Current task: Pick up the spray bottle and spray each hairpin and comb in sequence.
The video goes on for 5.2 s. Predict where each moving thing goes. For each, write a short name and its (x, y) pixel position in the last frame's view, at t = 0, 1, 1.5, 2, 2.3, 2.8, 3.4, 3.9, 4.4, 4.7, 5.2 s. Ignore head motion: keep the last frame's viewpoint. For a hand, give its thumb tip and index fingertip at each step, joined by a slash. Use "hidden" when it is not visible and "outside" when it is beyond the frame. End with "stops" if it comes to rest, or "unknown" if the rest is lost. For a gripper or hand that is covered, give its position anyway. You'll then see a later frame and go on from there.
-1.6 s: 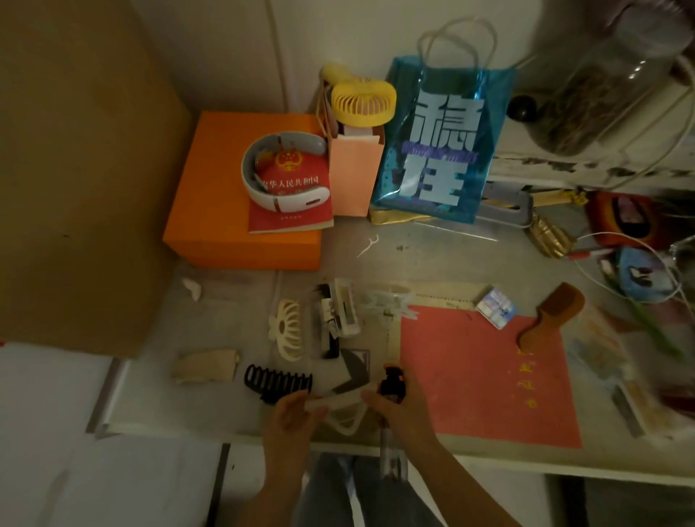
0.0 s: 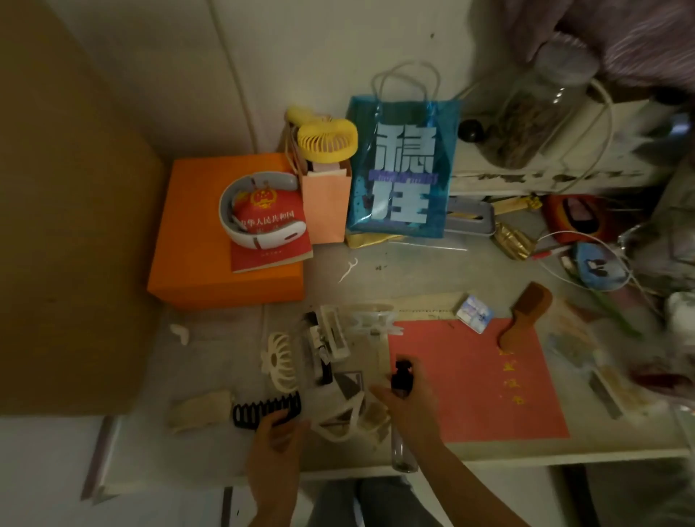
clear spray bottle with black pump: (403, 418) (584, 367) (595, 365) (609, 365) (611, 369) (614, 348) outside outside hidden hidden hidden
brown wooden comb: (525, 316) (525, 316) (523, 316) (521, 317) (528, 315) (531, 284) (673, 64) outside hidden hidden hidden
right hand: (373, 384)/(392, 362) (547, 334)/(574, 316) (566, 335)/(575, 319) (572, 337)/(590, 319) (576, 338)/(587, 325) (585, 317)/(598, 295) outside outside unknown

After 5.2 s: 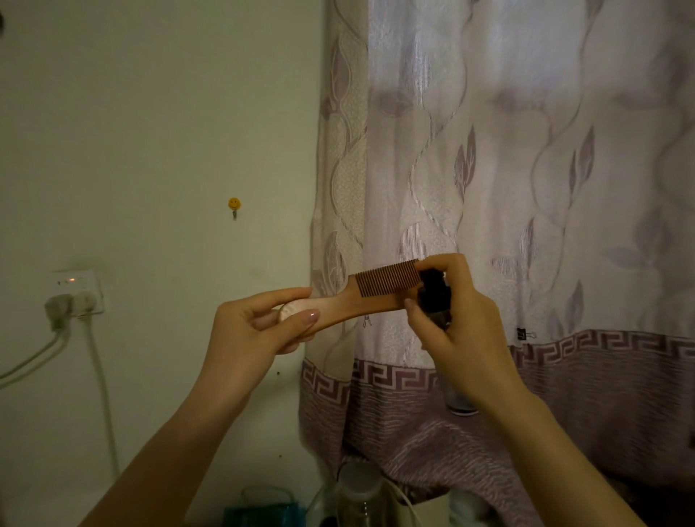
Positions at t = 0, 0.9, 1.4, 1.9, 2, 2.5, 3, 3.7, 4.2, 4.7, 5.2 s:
clear spray bottle with black pump: (447, 339) (487, 353) (480, 357) (474, 362) (473, 363) (467, 368) (459, 371) (459, 368) (441, 382) (471, 386) (472, 393)
brown wooden comb: (353, 297) (345, 306) (359, 323) (360, 331) (359, 331) (356, 327) (351, 330) (347, 327) (351, 329) stops
left hand: (315, 315)/(311, 287) (298, 323)/(297, 294) (305, 332)/(307, 304) (303, 338)/(307, 306) (303, 333)/(306, 306) (312, 350)/(317, 310) (308, 334)/(317, 312) (293, 326)/(292, 311) stops
right hand: (405, 297)/(415, 277) (446, 315)/(478, 264) (435, 345)/(459, 258) (431, 351)/(446, 273) (434, 350)/(449, 274) (436, 340)/(449, 282) (431, 332)/(440, 284) (418, 329)/(443, 289) (399, 332)/(412, 323) (437, 337)/(451, 314) (440, 340)/(457, 325)

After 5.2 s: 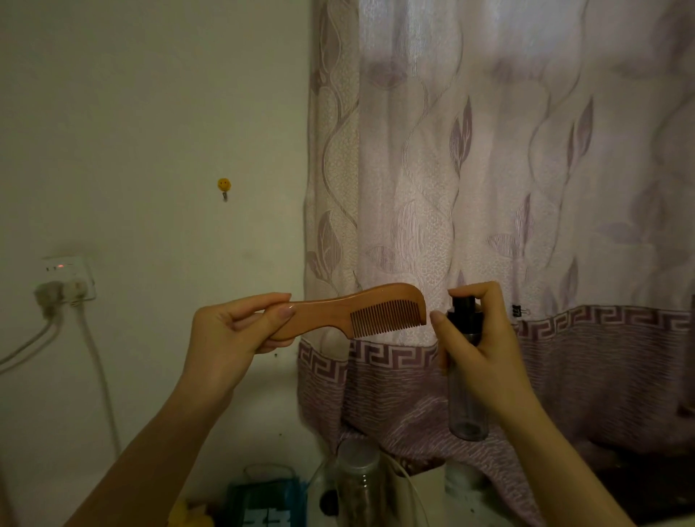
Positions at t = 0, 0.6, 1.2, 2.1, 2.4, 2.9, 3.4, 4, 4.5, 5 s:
clear spray bottle with black pump: (467, 367) (448, 414) (398, 506) outside outside outside outside outside outside outside
brown wooden comb: (346, 312) (343, 372) (295, 476) outside outside outside outside outside outside outside
left hand: (288, 308)/(289, 292) (285, 373)/(285, 350) (234, 485)/(234, 471) outside outside outside outside outside outside outside
right hand: (435, 315)/(452, 301) (411, 374)/(432, 323) (362, 467)/(379, 415) outside outside outside outside outside outside outside

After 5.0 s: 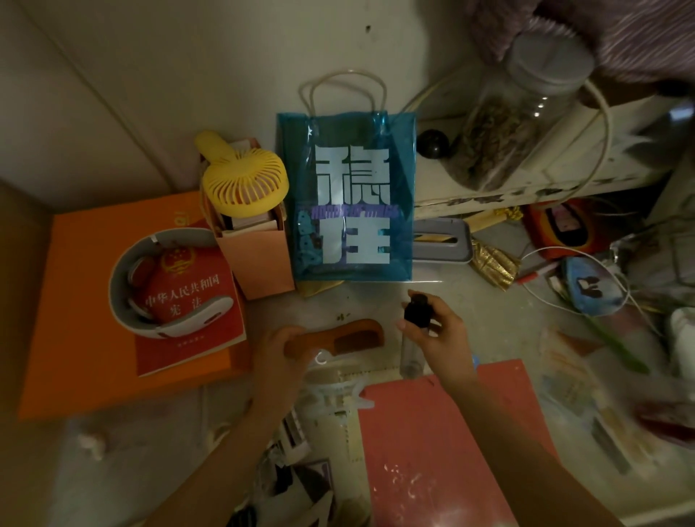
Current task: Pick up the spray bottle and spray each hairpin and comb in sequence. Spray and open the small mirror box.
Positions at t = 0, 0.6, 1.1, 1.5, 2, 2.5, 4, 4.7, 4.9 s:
small folding mirror box: (474, 360) (474, 360) (465, 360) (458, 360) (451, 362) (456, 367) (481, 363) (518, 348) (526, 345)
left hand: (317, 347)/(309, 331) (329, 372)/(320, 345) (338, 380)/(332, 352) (350, 388)/(340, 354) (380, 400)/(370, 365) (400, 398)/(392, 363) (516, 480)/(509, 354) (602, 502)/(676, 369) (555, 461)/(614, 326)
right hand: (397, 322)/(408, 294) (401, 329)/(407, 303) (405, 345)/(420, 304) (445, 364)/(463, 331) (448, 385)/(471, 348) (458, 390)/(471, 366) (570, 503)/(532, 341) (628, 487)/(580, 313) (679, 500)/(613, 305)

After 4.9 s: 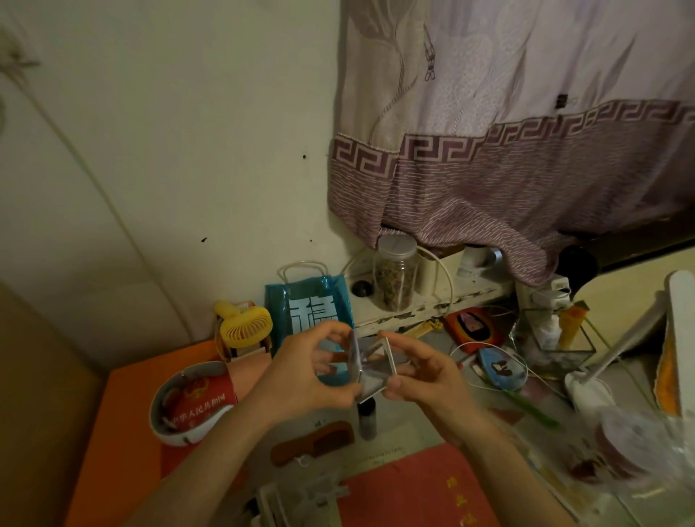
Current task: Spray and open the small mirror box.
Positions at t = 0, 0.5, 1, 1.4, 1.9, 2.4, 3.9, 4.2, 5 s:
clear spray bottle with black pump: (367, 418) (367, 418) (367, 418) (367, 418) (367, 418) (367, 418) (379, 294) (386, 242) (339, 91)
small folding mirror box: (370, 365) (354, 358) (350, 355) (347, 359) (315, 374) (309, 396) (275, 303) (257, 237) (233, 79)
left hand: (363, 391)/(360, 336) (340, 387)/(335, 325) (328, 386)/(322, 325) (327, 396)/(314, 331) (299, 414)/(283, 356) (303, 421)/(286, 387) (260, 337)/(239, 289) (247, 277)/(211, 213) (212, 147)/(154, 20)
right hand: (386, 384)/(379, 335) (375, 360)/(372, 323) (385, 353)/(367, 328) (391, 357)/(371, 341) (384, 387)/(389, 359) (367, 423)/(379, 387) (363, 272)/(368, 244) (359, 209)/(380, 150) (258, 55)/outside

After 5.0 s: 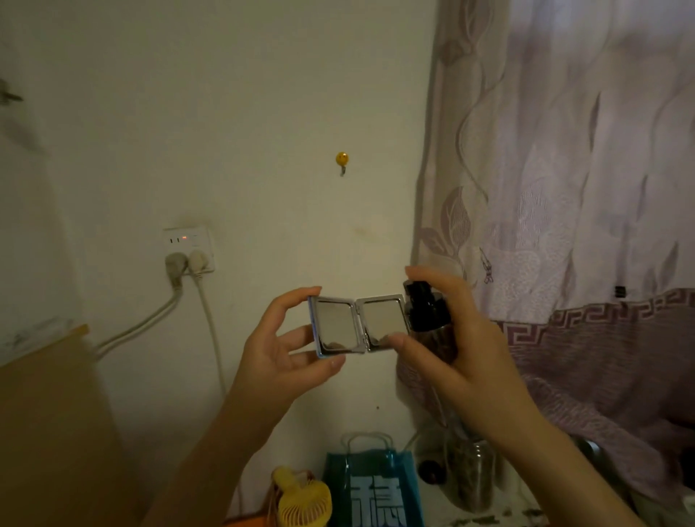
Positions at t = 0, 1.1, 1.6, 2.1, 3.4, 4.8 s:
clear spray bottle with black pump: (440, 353) (473, 381) (476, 398) (465, 445) outside outside
small folding mirror box: (361, 325) (358, 330) (357, 338) (359, 386) outside outside
left hand: (339, 366)/(322, 297) (337, 371)/(320, 302) (345, 383)/(320, 309) (337, 430)/(324, 363) outside outside
right hand: (391, 337)/(406, 271) (428, 342)/(440, 300) (436, 360)/(451, 319) (442, 408)/(462, 356) outside outside

